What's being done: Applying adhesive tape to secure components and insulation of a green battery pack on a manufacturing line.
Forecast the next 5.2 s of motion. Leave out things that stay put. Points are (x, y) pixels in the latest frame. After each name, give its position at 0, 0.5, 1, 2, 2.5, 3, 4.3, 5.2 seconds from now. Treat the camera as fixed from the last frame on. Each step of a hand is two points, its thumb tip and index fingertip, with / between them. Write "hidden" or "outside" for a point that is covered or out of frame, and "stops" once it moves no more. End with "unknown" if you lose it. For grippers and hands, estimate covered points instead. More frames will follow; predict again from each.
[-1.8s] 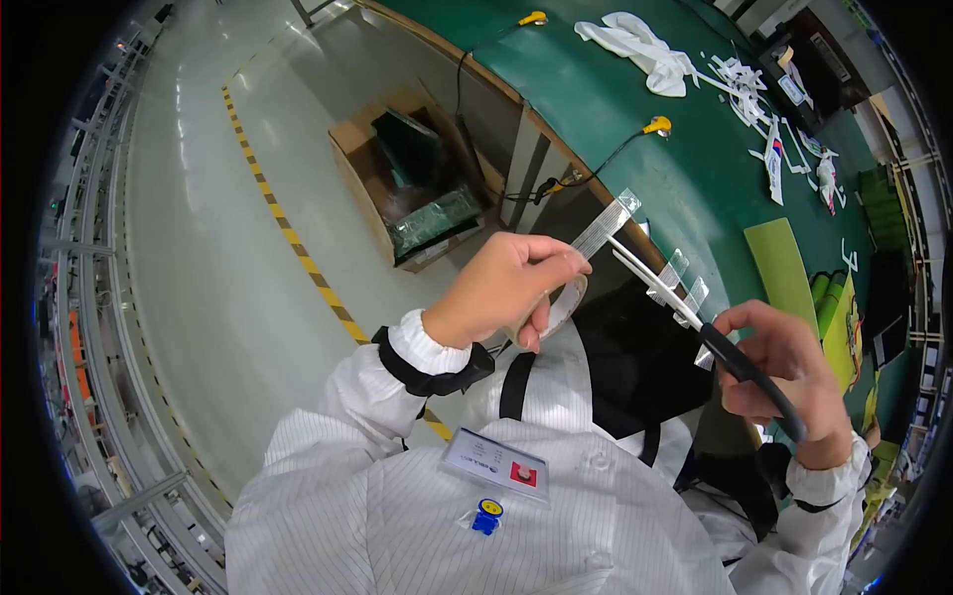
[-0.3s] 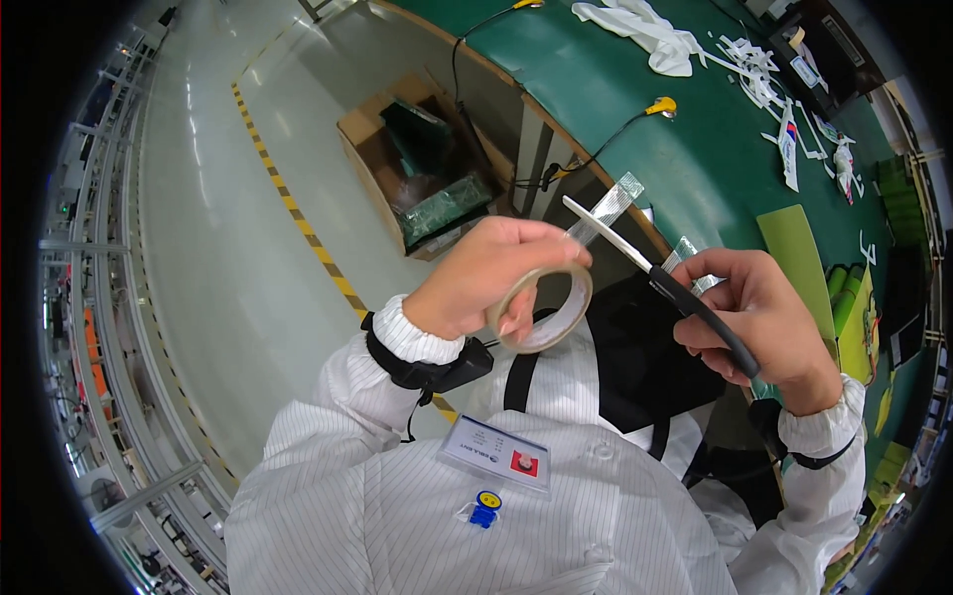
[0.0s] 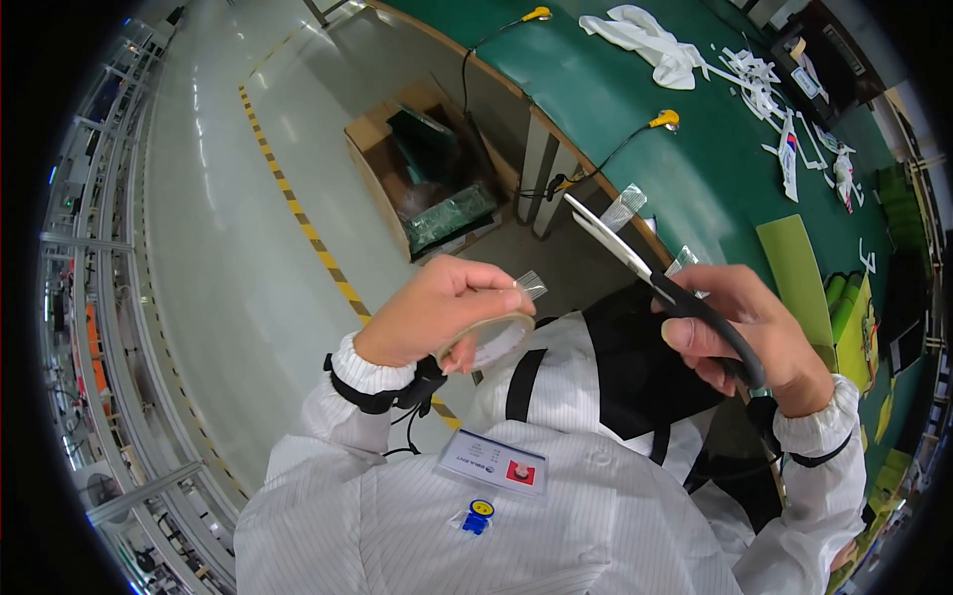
roll of clear filament tape: (488, 338) (521, 222) (529, 197) (498, 238) (501, 242) (502, 241) (501, 245) (456, 292)
black-handled scissors: (658, 281) (726, 105) (603, 83) (658, 230) (597, 201) (596, 200) (579, 194) (555, 252)
left hand: (517, 294)/(524, 315) (545, 167)/(556, 189) (557, 145)/(568, 164) (524, 197)/(529, 202) (515, 189)/(526, 191) (515, 184)/(527, 191) (515, 189)/(528, 194) (460, 252)/(476, 251)
right hand: (661, 330)/(670, 327) (694, 178)/(740, 131) (569, 139)/(640, 99) (684, 267)/(685, 277) (616, 227)/(625, 250) (614, 232)/(616, 243) (583, 209)/(611, 243) (571, 302)/(589, 262)

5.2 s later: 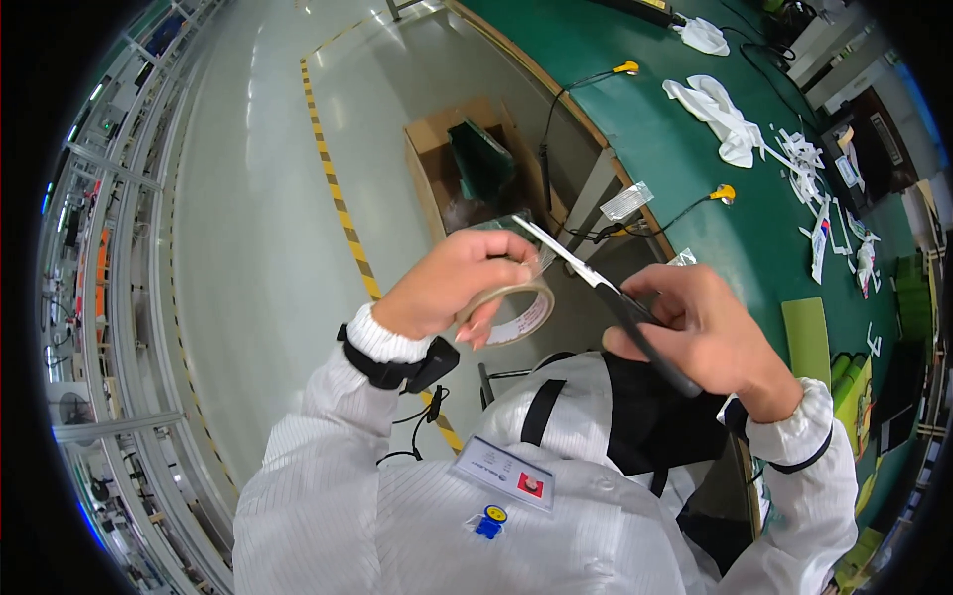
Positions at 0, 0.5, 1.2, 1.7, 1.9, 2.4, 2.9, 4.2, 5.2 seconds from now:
roll of clear filament tape: (508, 311) (579, 248) (570, 198) (557, 218) (531, 236) (522, 252) (522, 252) (518, 371) (627, 328)
black-handled scissors: (608, 292) (785, 178) (658, 112) (650, 120) (658, 123) (648, 285) (616, 224) (674, 252) (720, 234)
left hand: (520, 275)/(532, 276) (610, 228)/(606, 227) (607, 159)/(607, 177) (595, 177)/(596, 197) (566, 196)/(568, 214) (549, 200)/(557, 220) (551, 201)/(557, 220) (541, 339)/(546, 350) (666, 294)/(656, 312)
right hand: (616, 339)/(634, 306) (758, 236)/(795, 185) (631, 159)/(685, 125) (624, 166)/(678, 131) (636, 164)/(688, 135) (654, 318)/(659, 330) (612, 237)/(635, 266) (663, 359)/(666, 277) (691, 285)/(745, 251)

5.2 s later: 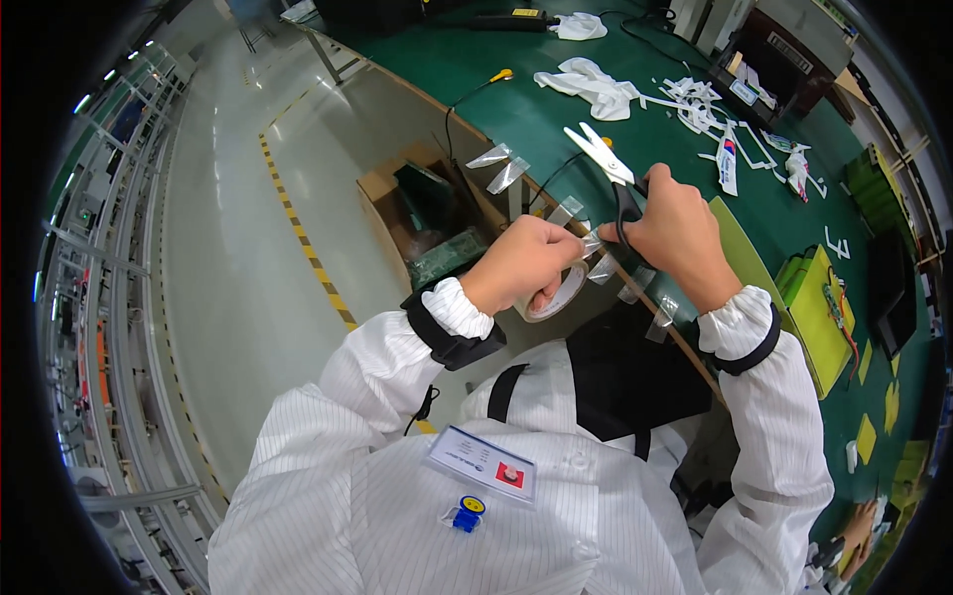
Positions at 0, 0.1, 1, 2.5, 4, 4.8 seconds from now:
roll of clear filament tape: (554, 287) (553, 292) (533, 322) (487, 370) (601, 420) (594, 434)
black-handled scissors: (621, 184) (624, 183) (620, 326) (656, 369) (768, 407) (728, 428)
left hand: (580, 247)/(580, 268) (580, 251)/(581, 274) (549, 290)/(549, 298) (492, 349)/(503, 353) (633, 405)/(631, 408) (633, 402)/(637, 415)
right hand: (607, 236)/(653, 193) (609, 236)/(655, 194) (644, 385)/(630, 359) (672, 434)/(673, 372) (749, 446)/(754, 393) (732, 470)/(724, 435)

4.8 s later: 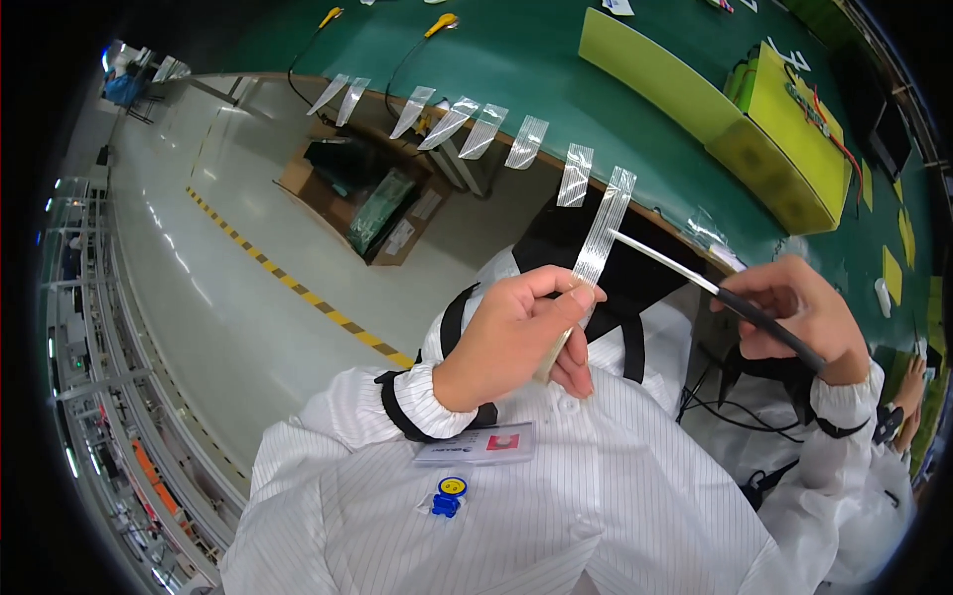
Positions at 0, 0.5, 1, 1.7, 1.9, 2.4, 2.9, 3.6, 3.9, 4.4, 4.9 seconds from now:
roll of clear filament tape: (558, 342) (558, 344) (556, 347) (484, 374) (484, 237) hidden hidden outside outside outside hidden
black-handled scissors: (721, 293) (686, 270) (688, 273) (698, 382) (851, 363) (859, 349) (864, 323) (862, 274) (869, 272) stops
green battery pack with circuit board and wires: (797, 126) (797, 126) (797, 126) (797, 126) (797, 126) (797, 126) (797, 126) (797, 126) (797, 126) (796, 137) (804, 146)
folded yellow-green insulation strip: (728, 137) (728, 137) (728, 137) (728, 137) (728, 137) (728, 137) (728, 137) (728, 137) (728, 137) (773, 166) (755, 127)
left hand: (585, 291)/(602, 304) (584, 291)/(602, 304) (585, 295)/(602, 308) (501, 401)/(521, 396) (449, 271)/(466, 255) (563, 11)/outside (523, 8)/outside (444, 113)/(410, 114) (630, 95)/(614, 11) (708, 157)/(777, 64) (771, 173)/(837, 91)
right hand: (745, 346)/(723, 302) (721, 327)/(693, 296) (728, 324)/(695, 299) (739, 408)/(712, 369) (826, 422)/(840, 337) (837, 369)/(855, 362) (847, 343)/(866, 335) (851, 291)/(860, 295) (805, 254)/(798, 230) (794, 240)/(839, 187) (804, 230)/(821, 204)

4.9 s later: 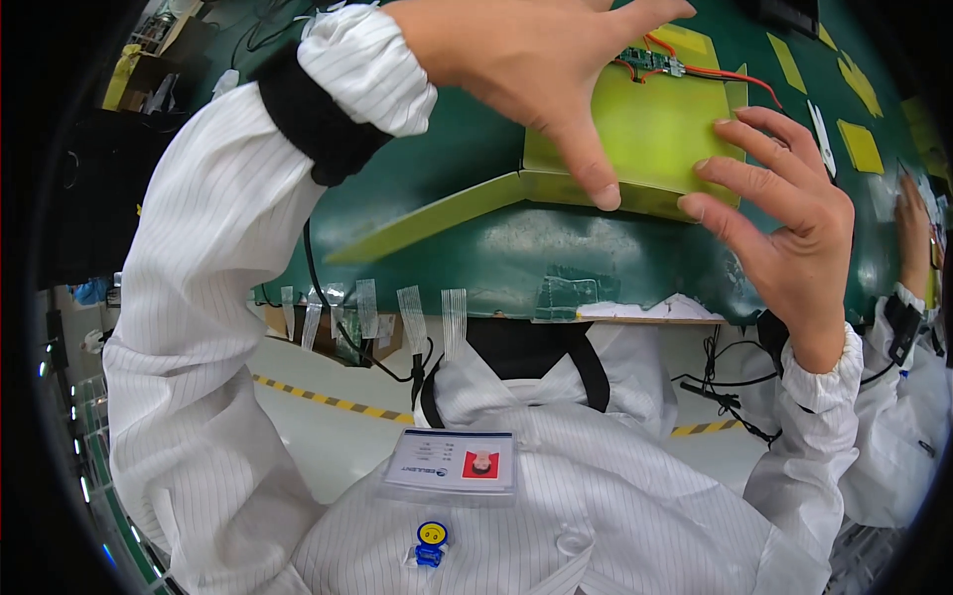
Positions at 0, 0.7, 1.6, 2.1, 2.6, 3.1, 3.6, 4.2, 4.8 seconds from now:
green battery pack with circuit board and wires: (643, 119) (625, 114) (643, 113) (649, 118) (655, 117) (665, 114) (655, 121) (677, 120) (679, 121)
folded yellow-green insulation strip: (527, 186) (518, 181) (572, 177) (555, 175) (581, 172) (607, 159) (598, 164) (613, 149) (602, 139)
left hand: (607, 194)/outside (591, 197)/(656, 34) (556, 193)/(655, 38) (545, 198)/(675, 63) (575, 204)/(698, 61) (563, 206)/(707, 61) (556, 181)/(702, 68) (567, 187)/(714, 84) (564, 180)/(712, 85)
right hand: (704, 208)/(712, 167) (707, 199)/(700, 168) (709, 121)/(680, 109) (708, 112)/(695, 131) (702, 116)/(688, 117) (708, 126)/(692, 120) (700, 134)/(674, 108) (693, 156)/(704, 164) (708, 152)/(711, 163)

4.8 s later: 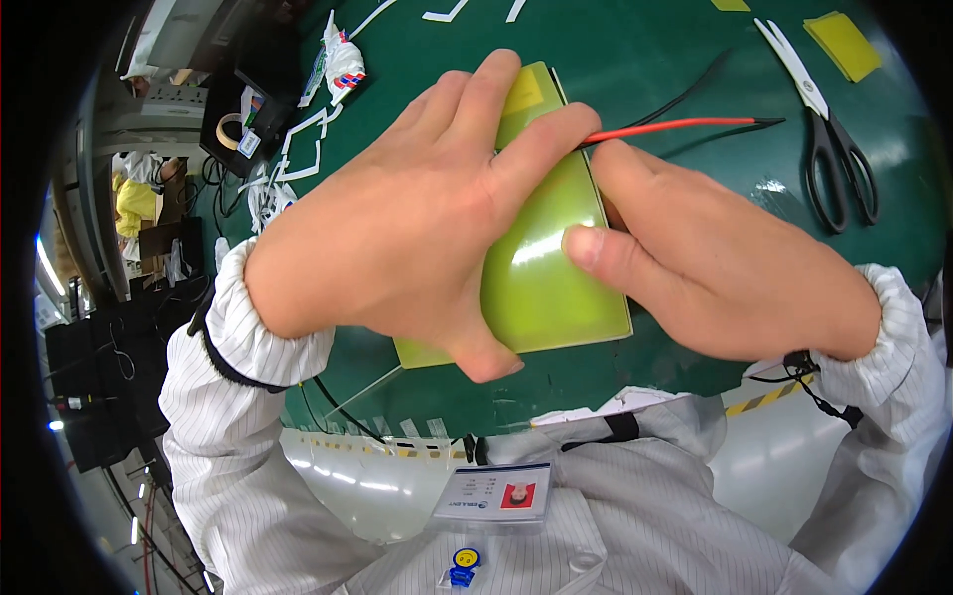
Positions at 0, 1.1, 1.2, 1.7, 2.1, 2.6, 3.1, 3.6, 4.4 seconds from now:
green battery pack with circuit board and wires: (533, 223) (518, 215) (506, 231) (514, 224) (495, 232) (501, 232) (501, 226) (515, 236) (534, 225)
folded yellow-green insulation strip: (405, 366) (443, 327) (438, 333) (455, 324) (450, 333) (457, 326) (458, 317) (448, 324) (464, 308)
left hand: (472, 311)/(581, 115) (519, 306)/(574, 77) (526, 316)/(581, 66) (452, 359)/(469, 146) (456, 361)/(517, 94) (451, 338)/(536, 97) (427, 346)/(603, 149) (433, 293)/(635, 212) unknown
right hand: (580, 250)/(621, 224) (636, 300)/(602, 281) (637, 299)/(599, 279) (641, 296)/(611, 276) (639, 297)/(608, 278) (645, 297)/(613, 279) (652, 292)/(619, 270) (639, 294)/(608, 278) (651, 286)/(617, 271)

